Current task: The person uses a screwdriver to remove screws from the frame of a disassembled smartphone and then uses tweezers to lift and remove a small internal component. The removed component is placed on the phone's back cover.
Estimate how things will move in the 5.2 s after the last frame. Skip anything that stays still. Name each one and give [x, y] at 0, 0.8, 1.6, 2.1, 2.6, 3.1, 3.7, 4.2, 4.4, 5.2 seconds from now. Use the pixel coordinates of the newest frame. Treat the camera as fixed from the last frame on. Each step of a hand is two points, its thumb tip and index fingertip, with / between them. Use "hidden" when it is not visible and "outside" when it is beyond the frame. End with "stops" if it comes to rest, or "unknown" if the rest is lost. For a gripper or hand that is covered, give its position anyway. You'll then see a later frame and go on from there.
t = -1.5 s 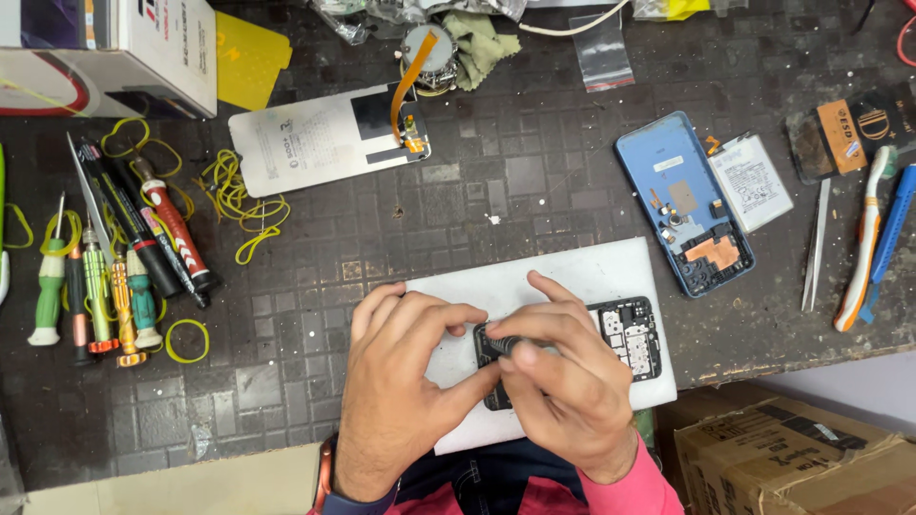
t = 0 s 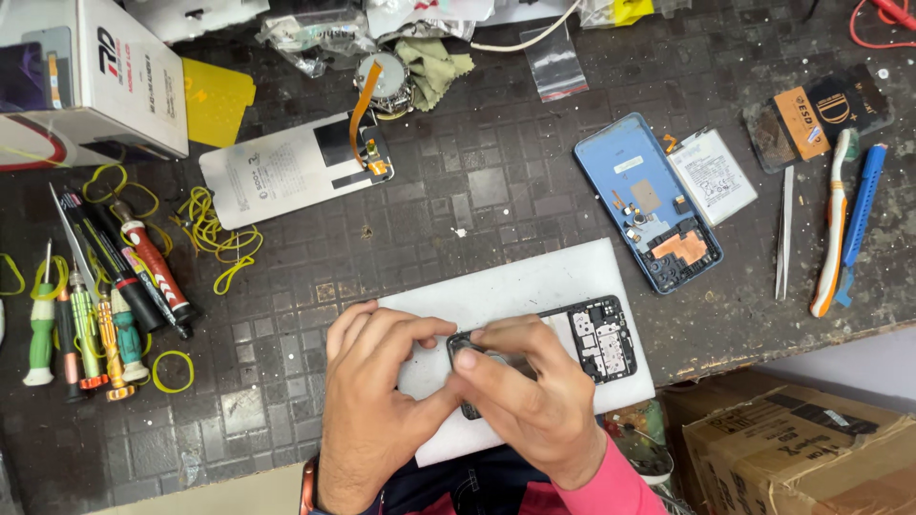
dark grey precision screwdriver: [467, 351] [541, 314] [754, 206] [761, 202] [795, 198] [813, 205] [803, 229] [545, 365] stops
black smartphone frame: [548, 351] [527, 367] [545, 356] [547, 355] [548, 353] [548, 354] [537, 356] [517, 351] [511, 354] [521, 352]
left hand: [472, 377]/[448, 331] [474, 382]/[447, 340] [479, 378]/[452, 336] [482, 378]/[452, 335] [482, 377]/[454, 334] [477, 371]/[451, 332] [430, 343]/[447, 336] [406, 363]/[435, 332] [410, 361]/[434, 332] [416, 361]/[439, 331]
right hand: [452, 375]/[463, 353] [535, 322]/[569, 279] [723, 216]/[806, 186] [728, 215]/[815, 185] [761, 207]/[862, 178] [782, 211]/[886, 186] [759, 234]/[879, 211] [517, 392]/[584, 292] stops

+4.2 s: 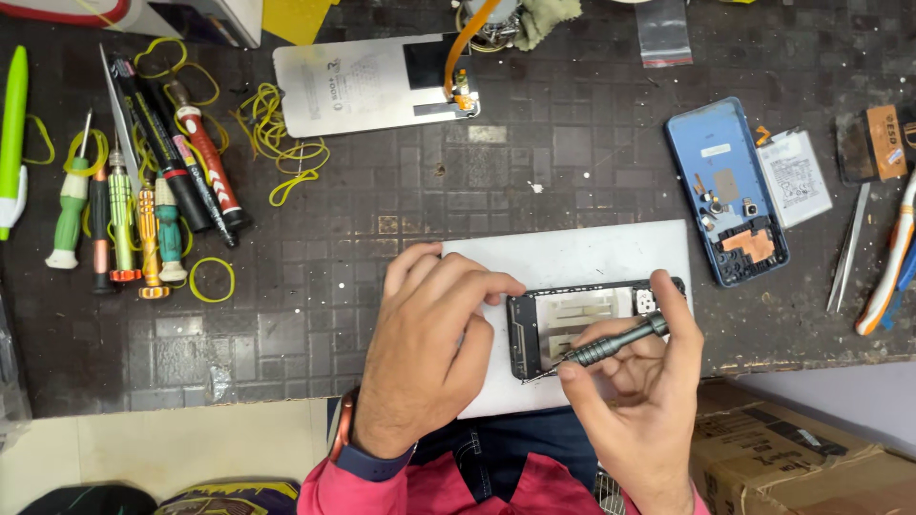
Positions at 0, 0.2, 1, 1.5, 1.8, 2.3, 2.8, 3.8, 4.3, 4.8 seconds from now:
dark grey precision screwdriver: [607, 345] [602, 343] [601, 344] [602, 348] [605, 353] [607, 362] [604, 379] [602, 395] [603, 394] [619, 386]
left hand: [473, 318]/[511, 291] [477, 317]/[509, 290] [481, 317]/[513, 291] [484, 316]/[515, 290] [488, 315]/[516, 291] [490, 316]/[514, 290] [492, 313]/[514, 289] [524, 329]/[514, 292] [532, 336]/[515, 293] [528, 348]/[535, 295]
right hand: [570, 367]/[666, 278] [570, 361]/[659, 274] [566, 364]/[655, 280] [566, 365]/[656, 287] [566, 369]/[664, 296] [564, 375]/[665, 311] [557, 385]/[666, 340] [556, 384]/[662, 366] [558, 381]/[661, 369] [577, 378]/[700, 361]

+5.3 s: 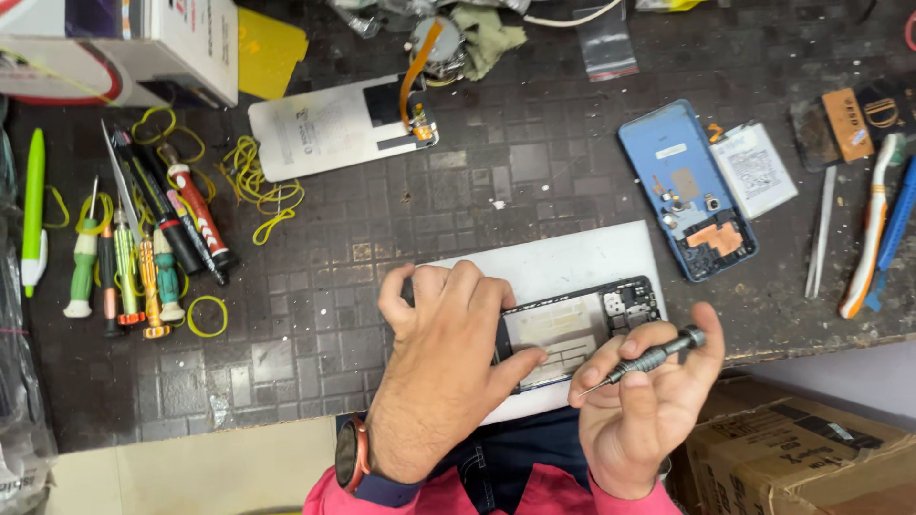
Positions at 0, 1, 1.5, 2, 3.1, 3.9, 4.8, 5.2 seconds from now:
dark grey precision screwdriver: [647, 359] [666, 347] [672, 358] [663, 372] [655, 374] [633, 402] [610, 393] [615, 385]
black smartphone frame: [575, 335] [522, 274] [510, 280] stops
left hand: [540, 356]/[507, 301] [501, 316]/[493, 315] [519, 336]/[469, 318] [515, 335]/[464, 309] [554, 343]/[465, 297] [554, 343]/[463, 298] [554, 341]/[485, 299] [556, 341]/[484, 298]
right hand: [634, 369]/[703, 306] [660, 353]/[710, 298] [627, 364]/[742, 318] [618, 369]/[736, 348] [607, 368]/[719, 349] [589, 377]/[683, 389] [583, 392]/[654, 387] [638, 422]/[665, 375]

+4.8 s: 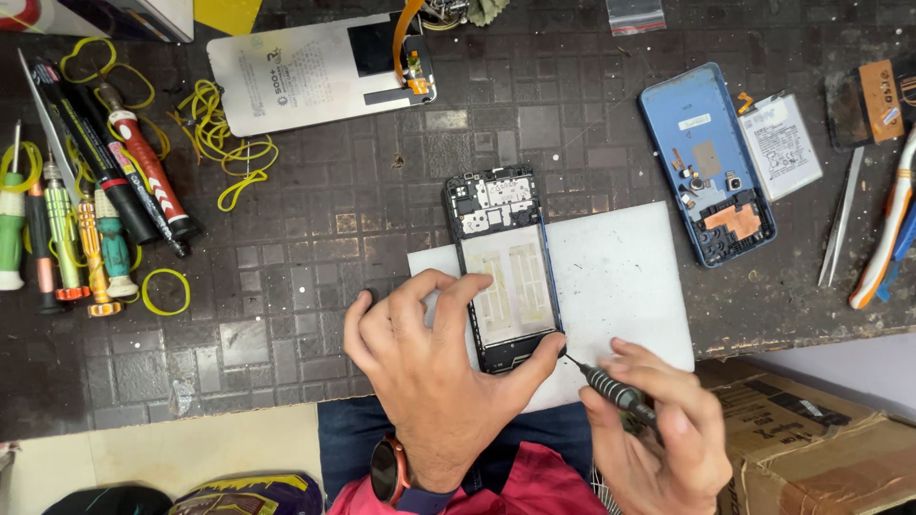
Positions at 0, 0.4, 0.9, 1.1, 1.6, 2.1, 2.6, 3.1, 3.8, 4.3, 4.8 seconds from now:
left hand: [555, 331]/[480, 285] [556, 332]/[479, 285] [554, 333]/[479, 288] [553, 335]/[477, 285] [553, 336]/[477, 287] [526, 430]/[496, 296] [527, 418]/[504, 316] [526, 410]/[505, 316] stops
right hand: [584, 385]/[677, 394] [648, 424]/[686, 377] [633, 397]/[687, 366] [613, 398]/[683, 372] [596, 396]/[657, 391] [607, 393]/[681, 392] [597, 400]/[667, 398] [591, 394]/[671, 380] [610, 391]/[682, 366] [577, 390]/[644, 392] [575, 394]/[650, 411]

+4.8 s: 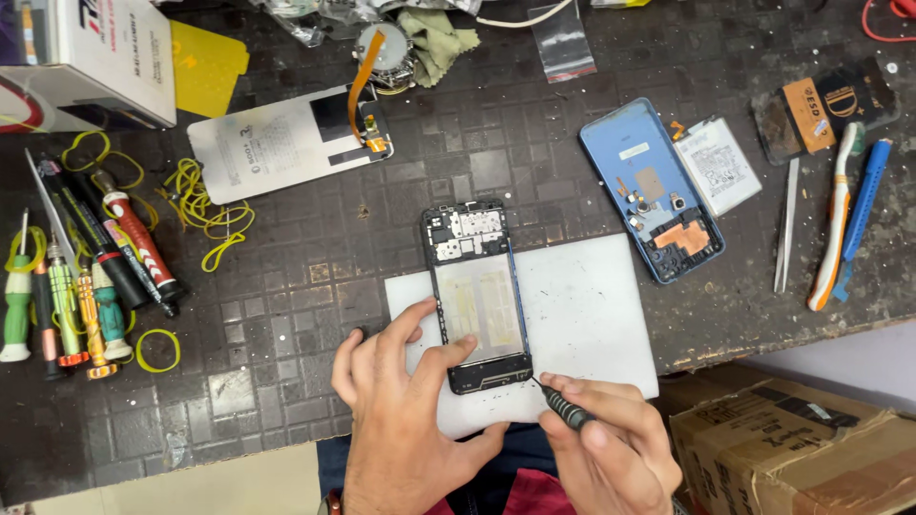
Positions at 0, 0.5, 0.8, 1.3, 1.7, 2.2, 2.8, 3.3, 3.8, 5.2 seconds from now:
dark grey precision screwdriver: [564, 406] [567, 408] [560, 399] [750, 271] [714, 182] [706, 175] [745, 169] [715, 185] [727, 161] [769, 158]
left hand: [499, 423]/[468, 349] [500, 423]/[469, 350] [501, 421]/[469, 345] [500, 420]/[470, 343] [499, 421]/[470, 342] [500, 421]/[471, 340] [500, 422]/[471, 341] [499, 422]/[470, 340] [498, 420]/[469, 340] [501, 374]/[461, 300]
right hand: [540, 410]/[591, 418] [545, 410]/[585, 406] [531, 396]/[576, 399] [709, 266]/[730, 244] [675, 192]/[697, 205] [681, 184]/[707, 192] [699, 191]/[728, 188] [689, 189]/[713, 201] [715, 168]/[729, 171] [804, 166]/[800, 156]

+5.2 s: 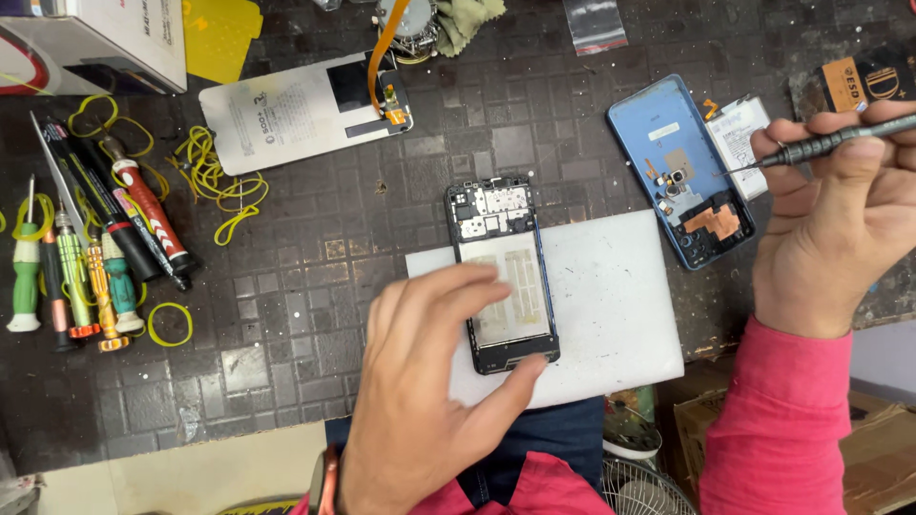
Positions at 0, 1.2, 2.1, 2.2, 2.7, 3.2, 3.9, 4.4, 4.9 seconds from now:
dark grey precision screwdriver: [816, 147] [575, 293] [574, 295] [573, 294] [602, 327] [592, 360] [549, 397] [545, 393] [528, 395]
left hand: [531, 365]/[493, 288] [499, 355]/[480, 337] [492, 347]/[477, 341] [493, 350]/[478, 339] [473, 334]/[472, 325] stops
right hand: [855, 157]/[850, 146] [548, 307]/[614, 235] [547, 310]/[615, 235] [547, 309]/[615, 234] [567, 343]/[663, 275] [555, 365]/[650, 319] [523, 388]/[576, 387] [536, 405]/[547, 394] [546, 407]/[536, 404]

